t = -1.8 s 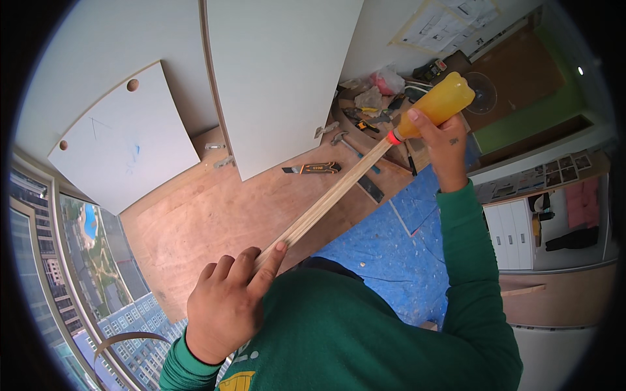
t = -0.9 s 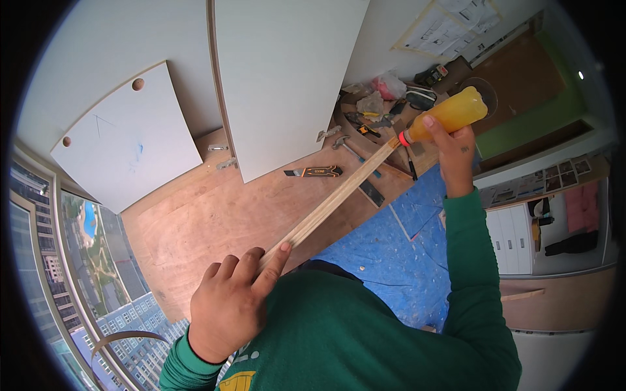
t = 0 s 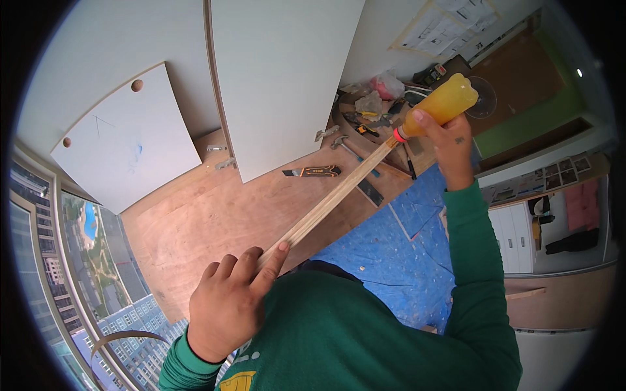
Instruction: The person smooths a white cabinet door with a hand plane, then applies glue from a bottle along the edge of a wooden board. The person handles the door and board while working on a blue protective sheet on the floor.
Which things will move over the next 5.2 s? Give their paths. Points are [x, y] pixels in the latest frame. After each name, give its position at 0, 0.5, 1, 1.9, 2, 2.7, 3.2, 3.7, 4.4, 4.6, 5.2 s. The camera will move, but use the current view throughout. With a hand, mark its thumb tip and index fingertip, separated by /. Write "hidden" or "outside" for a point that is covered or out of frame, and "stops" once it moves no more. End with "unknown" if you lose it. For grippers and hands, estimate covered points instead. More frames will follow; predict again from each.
yellow glue bottle with red cap: [438, 107] [450, 108] [451, 120] [432, 119] [430, 119] [426, 118] [427, 110] [426, 112] [439, 114] [450, 111] [435, 111]
right hand: [415, 111]/[422, 104] [433, 106]/[438, 104] [450, 115]/[443, 110] [424, 116]/[422, 113] [417, 120]/[417, 115] [404, 126]/[410, 119] [401, 123]/[407, 116] [401, 123]/[407, 115] [414, 122]/[423, 113] [429, 114]/[438, 106] [413, 117]/[417, 111]

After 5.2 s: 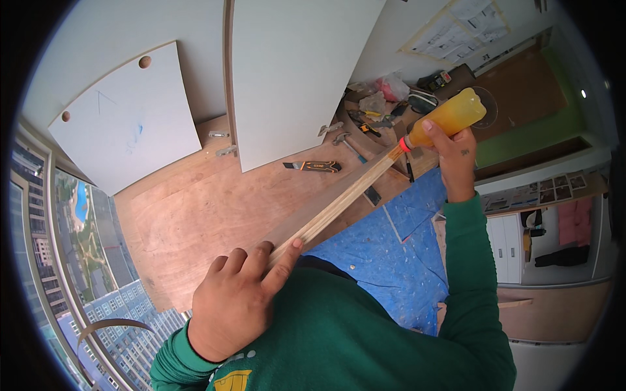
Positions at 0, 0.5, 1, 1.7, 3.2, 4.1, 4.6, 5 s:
yellow glue bottle with red cap: [446, 118] [439, 121] [468, 120] [440, 139] [437, 126] [444, 131] [443, 128] [435, 124]
white-faced plywood board: [335, 205] [333, 205] [330, 205] [321, 210] stops
right hand: [425, 122]/[429, 117] [418, 125]/[424, 119] [453, 117]/[456, 113] [440, 131]/[433, 127] [410, 135]/[416, 129] [422, 138]/[426, 131] [425, 128]/[425, 124] [413, 129]/[415, 124]

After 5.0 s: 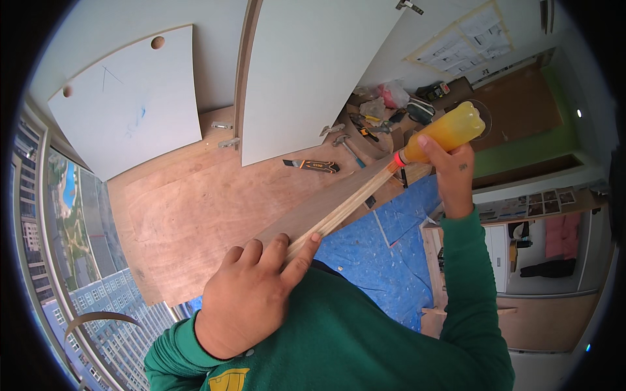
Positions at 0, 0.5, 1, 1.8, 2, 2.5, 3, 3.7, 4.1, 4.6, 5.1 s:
yellow glue bottle with red cap: [443, 133] [443, 132] [458, 129] [447, 130] [446, 130] [440, 152] [444, 153] [436, 154] [440, 154] [440, 160] [447, 160]
white-faced plywood board: [335, 204] [338, 206] [344, 205] [348, 204] [349, 205] [344, 206] [336, 211] [331, 212] [331, 212] [333, 213] [338, 217]
right hand: [423, 136]/[424, 132] [419, 136]/[422, 133] [439, 127]/[441, 124] [421, 133]/[427, 128] [422, 134]/[428, 130] [419, 156]/[420, 148] [446, 148]/[435, 142] [435, 151]/[428, 144] [417, 164]/[419, 154] [417, 166]/[420, 158] [420, 171]/[422, 160]

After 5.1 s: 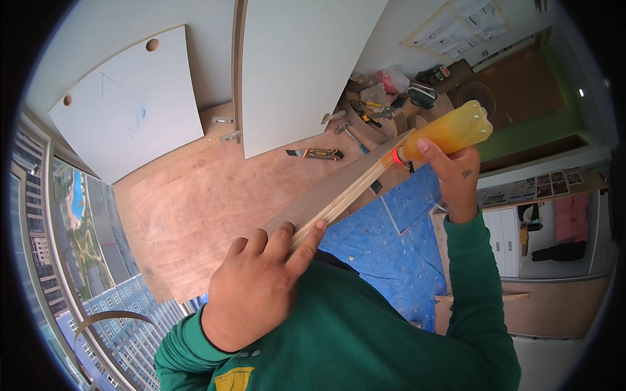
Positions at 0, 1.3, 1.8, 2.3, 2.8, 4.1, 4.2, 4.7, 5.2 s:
yellow glue bottle with red cap: [446, 133] [437, 129] [443, 130] [451, 128] [452, 130] [455, 125] [451, 128] [459, 120] [458, 114]
white-faced plywood board: [336, 195] [335, 195] [338, 194] [344, 194] [348, 194] [353, 197] [353, 198] [351, 195] [349, 193]
right hand: [419, 145]/[421, 135] [410, 137]/[412, 131] [418, 138]/[423, 129] [425, 133]/[427, 127] [426, 133]/[428, 127] [432, 126]/[436, 121] [427, 133]/[432, 128] [436, 120]/[440, 117] [440, 114]/[447, 109]

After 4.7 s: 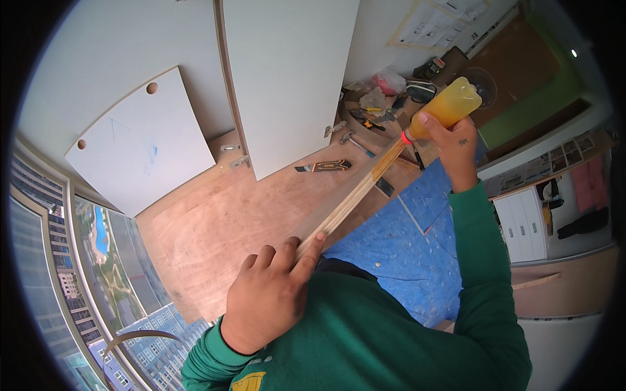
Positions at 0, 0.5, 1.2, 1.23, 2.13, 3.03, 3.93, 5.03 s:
yellow glue bottle with red cap: [444, 109] [445, 103] [421, 139] [419, 139] [411, 138] [413, 150] [419, 140] [426, 119]
white-faced plywood board: [345, 200] [343, 199] [323, 208] [322, 209] [316, 207] [316, 209] [326, 207] [327, 202]
right hand: [421, 114]/[426, 110] [426, 107]/[434, 101] [425, 140]/[418, 128] [422, 140]/[416, 128] [399, 150]/[400, 135] [382, 173]/[388, 153] [389, 163]/[396, 145] [392, 142]/[402, 125]

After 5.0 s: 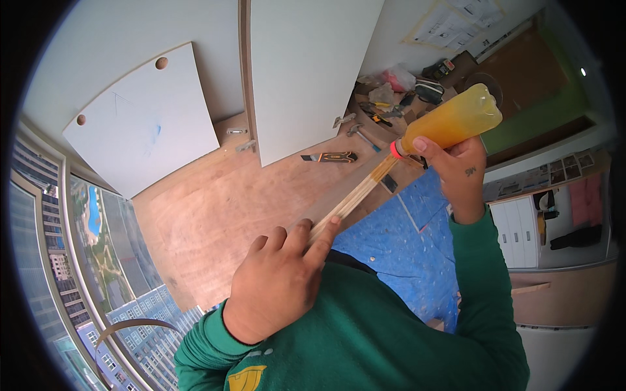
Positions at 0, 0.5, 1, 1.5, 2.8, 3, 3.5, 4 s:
yellow glue bottle with red cap: [451, 120] [435, 129] [436, 125] [423, 134] [454, 110] [442, 108] [409, 140] [433, 134]
right hand: [417, 139]/[427, 124] [425, 130]/[421, 125] [402, 147]/[411, 131] [395, 161]/[400, 142] [426, 122]/[433, 107] [415, 123]/[424, 107] [376, 172]/[385, 146] [398, 159]/[408, 138]

